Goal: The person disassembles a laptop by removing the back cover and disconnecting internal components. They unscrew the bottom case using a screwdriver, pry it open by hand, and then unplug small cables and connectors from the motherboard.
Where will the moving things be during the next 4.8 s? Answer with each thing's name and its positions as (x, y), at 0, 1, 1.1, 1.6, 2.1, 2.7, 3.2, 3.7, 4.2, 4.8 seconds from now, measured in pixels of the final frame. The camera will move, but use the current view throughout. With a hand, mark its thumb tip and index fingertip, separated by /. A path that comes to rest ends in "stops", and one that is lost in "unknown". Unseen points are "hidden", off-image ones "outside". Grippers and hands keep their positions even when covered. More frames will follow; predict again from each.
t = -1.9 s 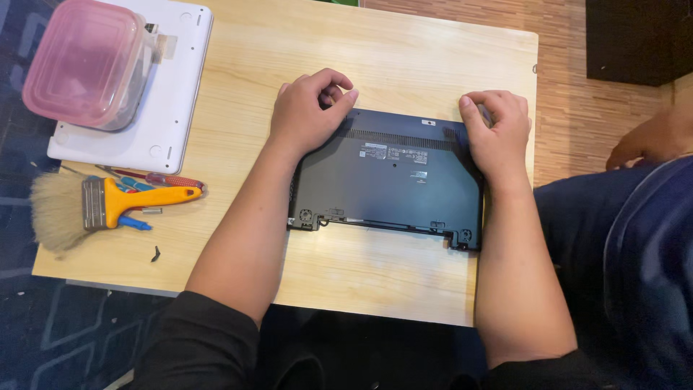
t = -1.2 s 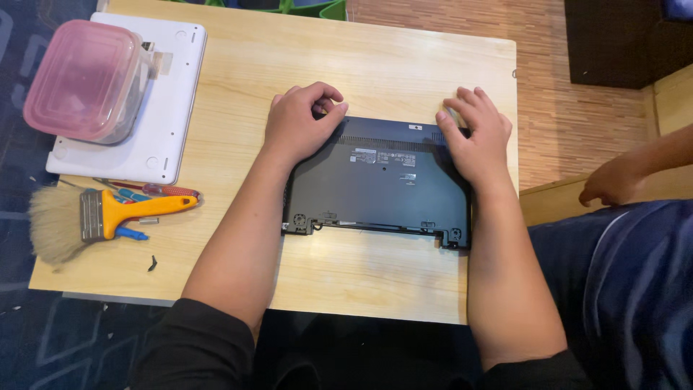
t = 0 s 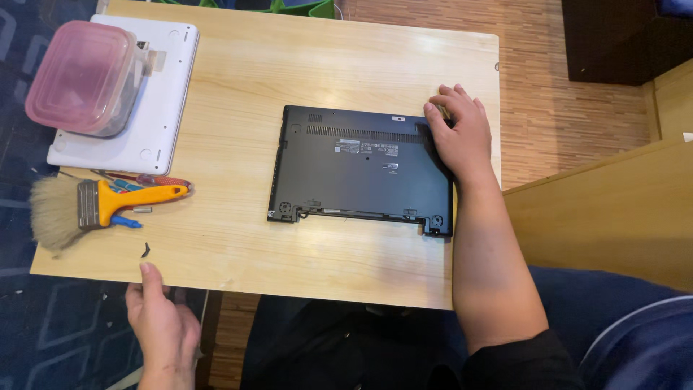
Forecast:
paintbrush with yellow handle: (102, 204) (102, 204) (102, 204) (102, 204) (102, 204) (95, 198) (213, 100) stops
left hand: (144, 266)/(147, 266) (151, 271)/(90, 293) (143, 278)/(67, 298) (285, 235)/(266, 204) (193, 215)/(189, 200) (118, 206)/(132, 194) (82, 113)/(96, 103) (69, 198)/(65, 198) (81, 209)/(67, 195) (118, 208)/(124, 203)
right hand: (429, 108)/(427, 105) (427, 117)/(424, 117) (423, 120)/(421, 117) (406, 142)/(409, 125) (409, 131)/(407, 125) stops

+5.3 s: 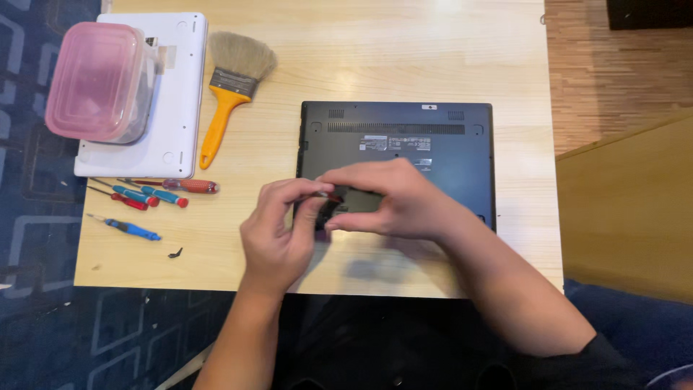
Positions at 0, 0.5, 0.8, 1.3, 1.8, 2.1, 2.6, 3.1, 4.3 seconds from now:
black laptop body: (398, 158) (398, 158) (398, 158) (396, 166) (358, 156) (363, 150) stops
black laptop bottom cover: (396, 152) (396, 152) (396, 152) (396, 162) (358, 153) (364, 145) stops
thin red precision screwdriver: (334, 198) (432, 113) (488, 64) (524, 72) (522, 71) (504, 74) (448, 96) (447, 105) hidden
small gray screwdriver cap: (322, 194) (258, 133) (274, 144) (267, 132) stops
left hand: (322, 193)/(319, 190) (254, 133)/(250, 136) (267, 145)/(266, 144) (354, 214)/(348, 158) (317, 217)/(315, 161) (327, 210)/(319, 148) (312, 106)/(306, 86) (331, 125)/(326, 98) (317, 206)/(321, 115)
right hand: (329, 225)/(318, 185) (429, 93)/(422, 88) (497, 55)/(496, 43) (534, 61)/(535, 52) (534, 61)/(534, 52) (515, 63)/(515, 54) (459, 79)/(461, 77) (455, 92)/(451, 88) (431, 189)/(451, 175)

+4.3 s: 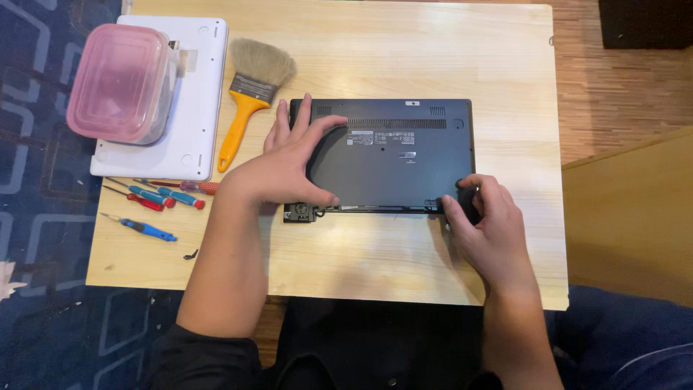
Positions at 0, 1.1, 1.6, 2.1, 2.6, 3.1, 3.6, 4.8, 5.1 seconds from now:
black laptop body: (381, 158) (381, 160) (383, 158) (383, 160) (384, 160) (410, 162) (439, 193) stops
black laptop bottom cover: (381, 155) (381, 155) (383, 155) (383, 157) (384, 157) (409, 160) (436, 191) stops
left hand: (337, 214)/(342, 125) (362, 156)/(353, 112) (377, 216)/(390, 145) (379, 209)/(382, 167) (386, 211)/(384, 166) (430, 233)/(379, 156) (403, 281)/(375, 207) (413, 288)/(392, 234) (413, 289)/(393, 236)
right hand: (446, 200)/(465, 187) (506, 185)/(509, 171) (474, 189)/(479, 171) (440, 221)/(482, 171) (447, 224)/(488, 176) (510, 226)/(513, 206) (519, 228)/(516, 205) (563, 290)/(537, 267) (552, 295)/(527, 287)

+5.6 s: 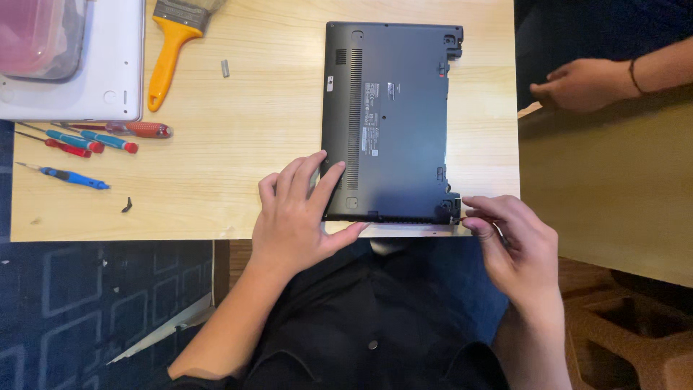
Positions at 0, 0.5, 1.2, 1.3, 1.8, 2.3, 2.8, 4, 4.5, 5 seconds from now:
black laptop body: (392, 122) (388, 124) (393, 125) (394, 128) (395, 152) (386, 128) (399, 154) (406, 185) (374, 164) (358, 170)
black laptop bottom cover: (389, 122) (384, 123) (387, 123) (388, 126) (427, 71) (218, 50) (304, 22) (380, 4) (402, 7) (402, 7)
left hand: (365, 223)/(340, 167) (385, 230)/(376, 167) (459, 234)/(470, 195) (457, 235)/(466, 200) (470, 102)/(504, 35) (110, 95)/(83, 62) (211, 31)/(197, 1) (330, 59)/(344, 38) (331, 224)/(312, 149) (320, 205)/(302, 145)
right hand: (470, 217)/(467, 207) (512, 211)/(498, 197) (450, 233)/(474, 185) (448, 231)/(470, 187) (442, 230)/(448, 199) (439, 230)/(444, 199) (431, 263)/(448, 229) (467, 227)/(497, 184) (427, 223)/(481, 184) (432, 207)/(454, 181)

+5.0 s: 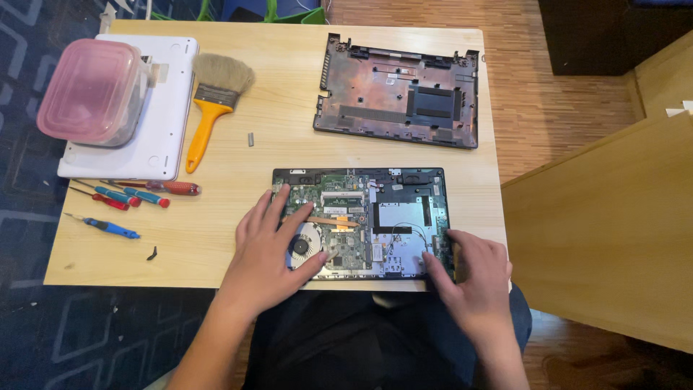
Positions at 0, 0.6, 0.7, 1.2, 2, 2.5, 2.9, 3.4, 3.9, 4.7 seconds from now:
black laptop body: (361, 224) (322, 257) (322, 257) (340, 240) (371, 218) (374, 218) (379, 217) (372, 210) stops
thin red precision screwdriver: hidden hidden hidden hidden hidden hidden (487, 239) (440, 206) (460, 200) hidden
left hand: (326, 255)/(312, 202) (285, 373)/(279, 270) (287, 374)/(281, 282) (339, 321)/(326, 270) (336, 277)/(314, 219) (331, 174)/(306, 109) (370, 172)/(376, 146) (389, 192)/(403, 175) (384, 185)/(394, 160) (383, 187)/(395, 159)
right hand: (428, 260)/(447, 236) (424, 228)/(447, 194) (432, 233)/(453, 202) (397, 304)/(424, 259) (457, 231)/(466, 220) (494, 242)/(488, 213) (476, 228)/(494, 219) (443, 204)/(448, 201) (468, 200)/(460, 191) (444, 168)/(429, 162)

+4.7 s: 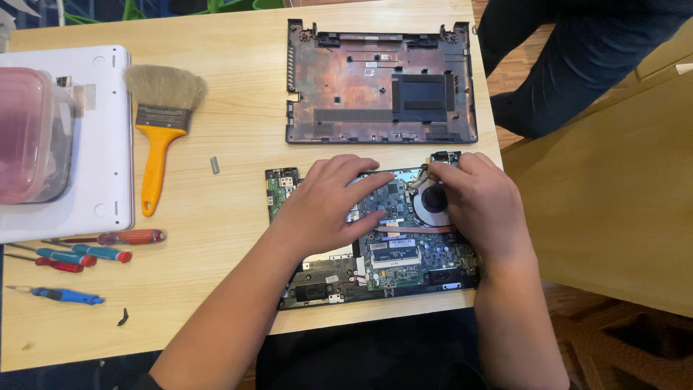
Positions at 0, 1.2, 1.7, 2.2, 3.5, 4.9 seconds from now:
left hand: (379, 211)/(390, 178) (458, 365)/(463, 371) unknown
right hand: (446, 176)/(428, 171) (475, 222)/(473, 214) (477, 226)/(477, 219) (487, 238)/(496, 200) (381, 236)/(386, 229) (383, 233)/(381, 212)

